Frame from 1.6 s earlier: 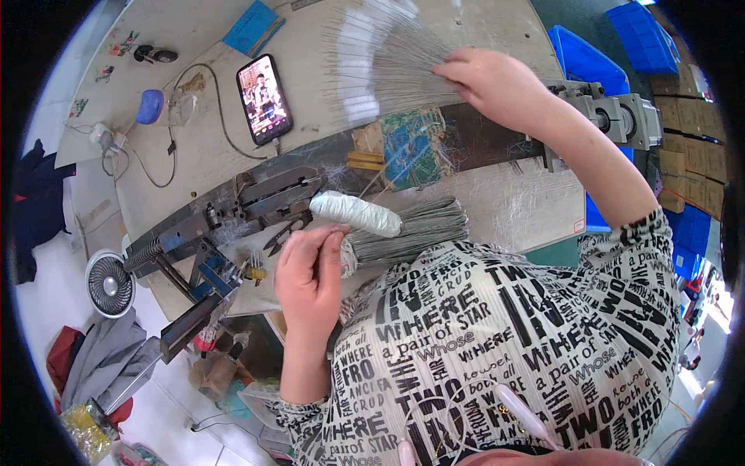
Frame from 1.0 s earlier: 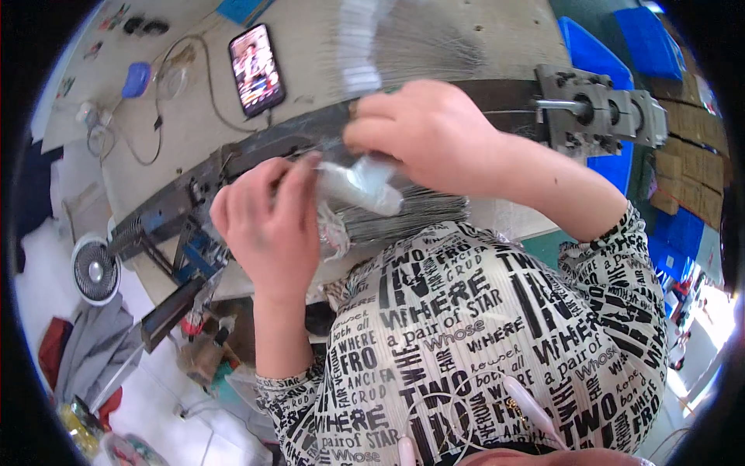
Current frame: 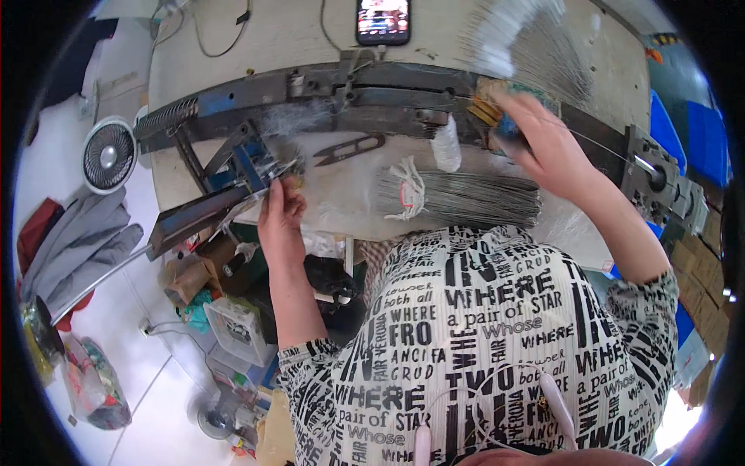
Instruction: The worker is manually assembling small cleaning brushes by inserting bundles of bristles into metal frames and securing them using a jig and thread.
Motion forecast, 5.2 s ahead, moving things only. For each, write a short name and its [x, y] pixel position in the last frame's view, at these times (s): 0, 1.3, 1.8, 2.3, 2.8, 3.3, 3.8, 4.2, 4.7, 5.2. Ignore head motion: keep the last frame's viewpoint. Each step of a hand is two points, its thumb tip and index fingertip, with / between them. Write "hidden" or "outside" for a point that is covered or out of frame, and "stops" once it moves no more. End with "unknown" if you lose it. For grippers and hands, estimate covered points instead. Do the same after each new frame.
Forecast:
flat metal blade: hidden hidden hidden hidden [523, 140] [529, 197] [591, 224] [693, 289] [518, 165] [568, 97]
yellow grooved bristle holder: [484, 112] [499, 105] [506, 101] [506, 102] [517, 101] [536, 122] stops
wire-stem brush: [559, 126] [559, 126] [487, 110] [489, 107] [487, 104] [515, 107] [515, 107] [515, 107] [515, 107] [526, 49]
wire-stem brush: hidden hidden hidden hidden hidden hidden [525, 178] [591, 238] [436, 116] [470, 121]
left hand: [275, 183]/[289, 181] [441, 84]/[499, 97] [439, 82]/[500, 92] [430, 85]/[492, 90] [436, 76]/[499, 87] [399, 156]/[420, 141] [217, 247]/[231, 244] [470, 202]/[480, 171] [400, 163]/[428, 142] [428, 148]/[434, 149]
right hand: [508, 139]/[494, 104] [543, 107]/[537, 86] [560, 131]/[555, 116] [544, 129]/[537, 116] [543, 133]/[545, 119] [539, 202]/[534, 185] [547, 189]/[550, 180] [657, 247]/[645, 232] [515, 159]/[509, 148] [582, 101]/[578, 90]

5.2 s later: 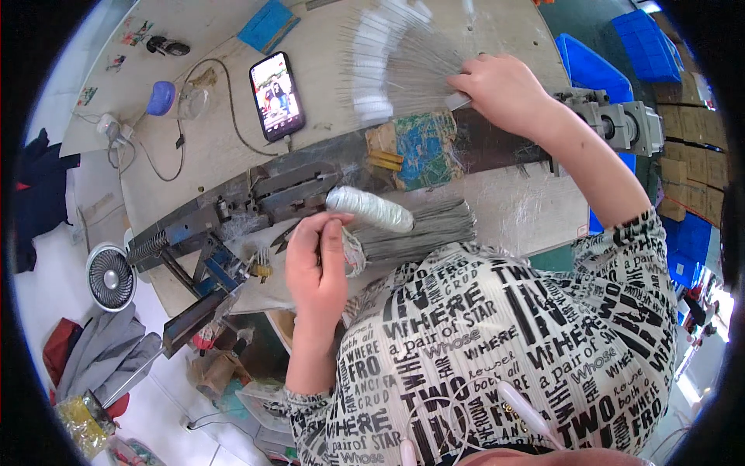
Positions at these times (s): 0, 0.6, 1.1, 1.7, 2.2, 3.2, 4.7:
flat metal blade: [459, 100] [404, 205] [371, 177] [409, 153] [422, 100] hidden [491, 210]
yellow grooved bristle holder: [385, 161] [385, 161] [386, 155] [386, 151] [392, 144] [364, 161] [370, 160]
wire-stem brush: [343, 192] [363, 181] [347, 172] [468, 129] [440, 138] [367, 163] [367, 160]
left hand: [330, 223]/[340, 219] [343, 198]/[338, 194] [381, 205]/[375, 183] [248, 277]/[260, 269] [438, 153]/[444, 154] [316, 168]/[380, 140] [337, 159]/[373, 145]
right hand: [474, 96]/[465, 88] [407, 181]/[400, 175] [385, 168]/[358, 162] [426, 152]/[404, 132] [424, 135]/[399, 111] [423, 156]/[409, 149] [479, 186]/[456, 169]

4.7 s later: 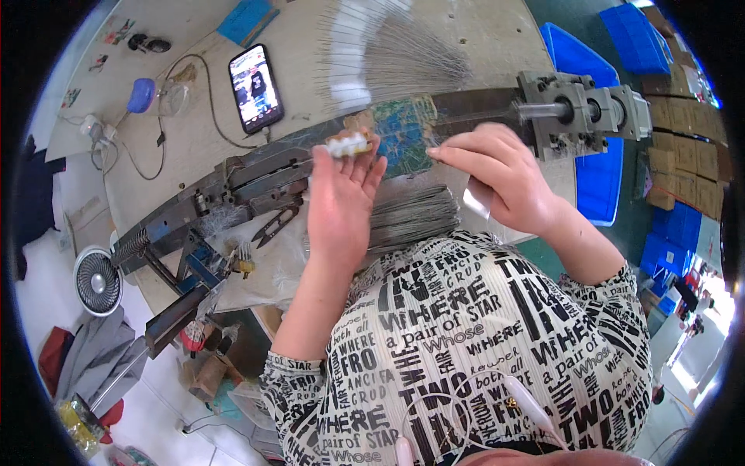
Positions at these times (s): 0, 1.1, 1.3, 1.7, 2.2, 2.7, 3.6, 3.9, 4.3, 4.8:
flat metal blade: [478, 196] [602, 197] [521, 186] [430, 180] [437, 174] [445, 167] [396, 195] [382, 134] [441, 79] [377, 121]
yellow grooved bristle holder: [350, 146] hidden hidden [362, 138] [362, 138] [362, 138] [350, 144] [372, 121] [395, 109] [361, 141]
wire-stem brush: [348, 146] [348, 146] [348, 146] [371, 151] [376, 69] hidden hidden hidden hidden hidden
wire-stem brush: hidden [455, 203] [350, 200] [284, 170] [356, 168] [399, 155] [464, 132] stops
white bristle tuft: hidden hidden hidden hidden hidden hidden hidden [236, 256] [429, 168] [344, 144]
left hand: [316, 145]/[355, 131] [337, 255]/[316, 206] [322, 243]/[325, 220] [286, 224]/[313, 211] [325, 211]/[333, 208] [372, 164]/[369, 161] [312, 218]/[312, 209] [228, 270]/[243, 261] [413, 174]/[419, 180] [344, 154]/[375, 153]
right hand: [465, 171]/[440, 153] [522, 169]/[505, 173] [423, 193]/[389, 164] [415, 173]/[404, 157] [459, 77]/[451, 69] [439, 147]/[420, 129] [382, 173]/[354, 160] [399, 140]/[378, 119] [422, 121]/[401, 101] [383, 130]/[368, 118]

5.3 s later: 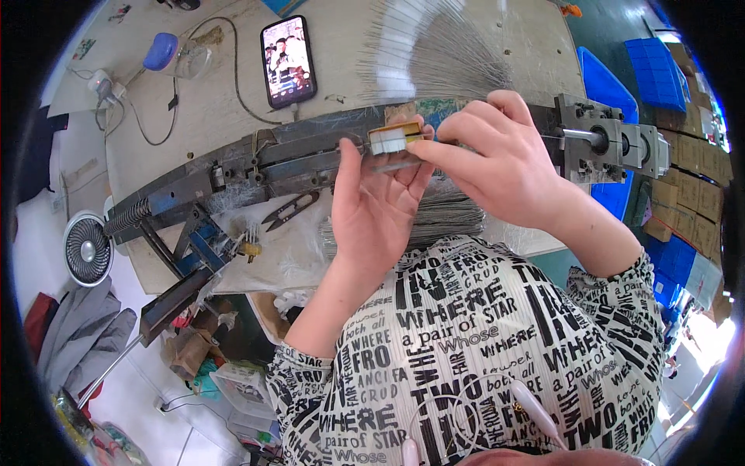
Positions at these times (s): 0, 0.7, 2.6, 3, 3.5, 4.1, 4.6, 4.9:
flat metal blade: hidden hidden [620, 192] [382, 191] [517, 173] [571, 98] [397, 157] [387, 157]
white-wrapped lever handle: [389, 188] [389, 188] [389, 188] [379, 179] [389, 192] [389, 192] [389, 192] [356, 183]
wire-stem brush: [389, 141] [395, 142] [420, 139] [420, 139] [404, 133] hidden hidden hidden
wire-stem brush: hidden hidden [535, 195] [359, 198] [366, 124] [450, 138] [374, 143] [361, 145]
white bristle tuft: [388, 141] [395, 140] [418, 139] [418, 139] [401, 133] hidden hidden hidden
left hand: [338, 138]/[404, 117] [334, 140]/[397, 118] [260, 270]/[261, 244] [304, 222]/[334, 218] [338, 203]/[354, 196] [440, 148]/[430, 144] [357, 188]/[355, 171] [385, 188]/[369, 171]
right hand: [455, 154]/[438, 144] [455, 149]/[444, 142] [567, 175]/[568, 172] [392, 184]/[387, 180] [527, 151]/[522, 145] [529, 94]/[514, 62] [407, 147]/[387, 138] [401, 147]/[375, 136]

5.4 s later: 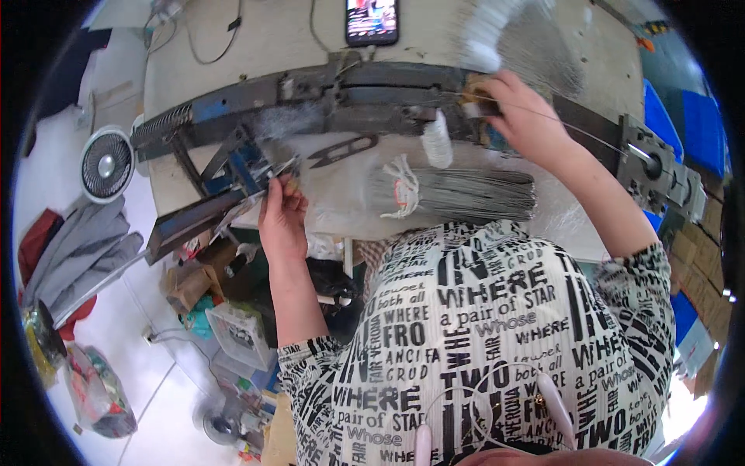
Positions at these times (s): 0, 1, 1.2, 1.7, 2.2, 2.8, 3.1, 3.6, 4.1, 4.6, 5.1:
flat metal blade: [481, 108] [552, 56] [554, 86] [503, 94] hidden hidden hidden [552, 137] [534, 187] hidden hidden
yellow grooved bristle holder: [471, 96] [509, 53] [513, 81] [479, 103] [480, 100] [478, 101] [476, 97] [472, 104] [481, 123] stops
wire-stem brush: [547, 119] [547, 119] [547, 119] [547, 119] [461, 105] [463, 108] [463, 103] [448, 102] stops
thin metal wire: hidden hidden hidden hidden hidden hidden hidden hidden hidden [528, 172] [464, 140]
white bristle tuft: [284, 169] [543, 154] [516, 106] [458, 104] [457, 106] [461, 108] [461, 102] [448, 102] stops
left hand: [269, 182]/[287, 178] [536, 153]/[534, 155] [529, 124]/[532, 133] [451, 93]/[489, 102] [418, 83]/[485, 88] [417, 85]/[482, 86] [417, 81]/[483, 86] [420, 84]/[472, 91] [292, 203]/[307, 184] [226, 248]/[240, 240] [380, 172]/[399, 160]
right hand: [492, 121]/[482, 100] [537, 71]/[524, 49] [540, 93]/[527, 65] [500, 100]/[494, 87] [527, 128]/[519, 110] [525, 127]/[519, 117] [530, 116]/[525, 102] [572, 157]/[572, 143] [531, 190]/[529, 179] [552, 180]/[551, 177] [501, 166]/[496, 135]

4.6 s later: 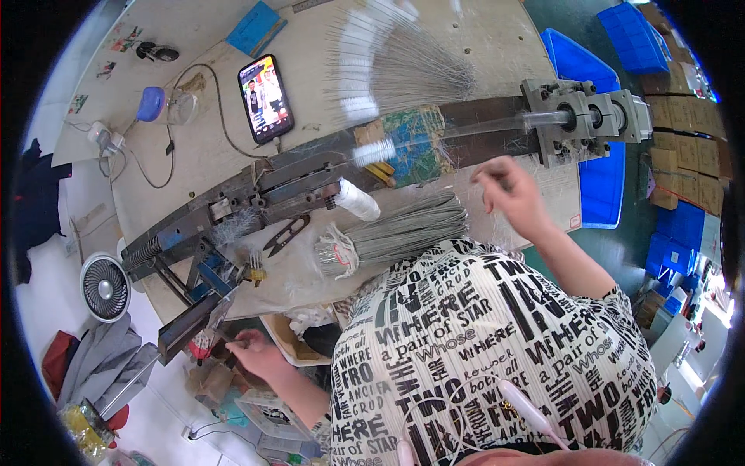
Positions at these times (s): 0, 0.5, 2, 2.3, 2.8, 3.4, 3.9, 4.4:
flat metal blade: hidden hidden [416, 203] [368, 191] [360, 177] [398, 170] [425, 92] [381, 135]
yellow grooved bristle holder: [381, 171] [381, 171] [381, 171] [381, 168] [382, 163] [383, 158] [386, 132] [367, 158]
white-wrapped lever handle: [357, 200] [357, 200] [357, 200] [357, 200] [338, 206] [329, 213] [329, 213] hidden
thin metal wire: [454, 186] [345, 208] [377, 174] [478, 133] [339, 169] [460, 126] hidden hidden
white bristle tuft: hidden hidden hidden hidden hidden [247, 273] [285, 232] [358, 162]
left hand: [228, 344]/[237, 334] [304, 255]/[321, 236] [360, 188]/[354, 181] [321, 219]/[314, 203] [367, 203]/[354, 186] [242, 285]/[251, 277] [440, 152]/[446, 157] [336, 162]/[375, 152]
right hand: [479, 183]/[478, 180] [394, 211]/[382, 183] [417, 174]/[398, 165] [371, 174]/[356, 168] [373, 170]/[349, 162] [412, 166]/[399, 145] [412, 126]/[391, 109] [384, 143]/[372, 134]

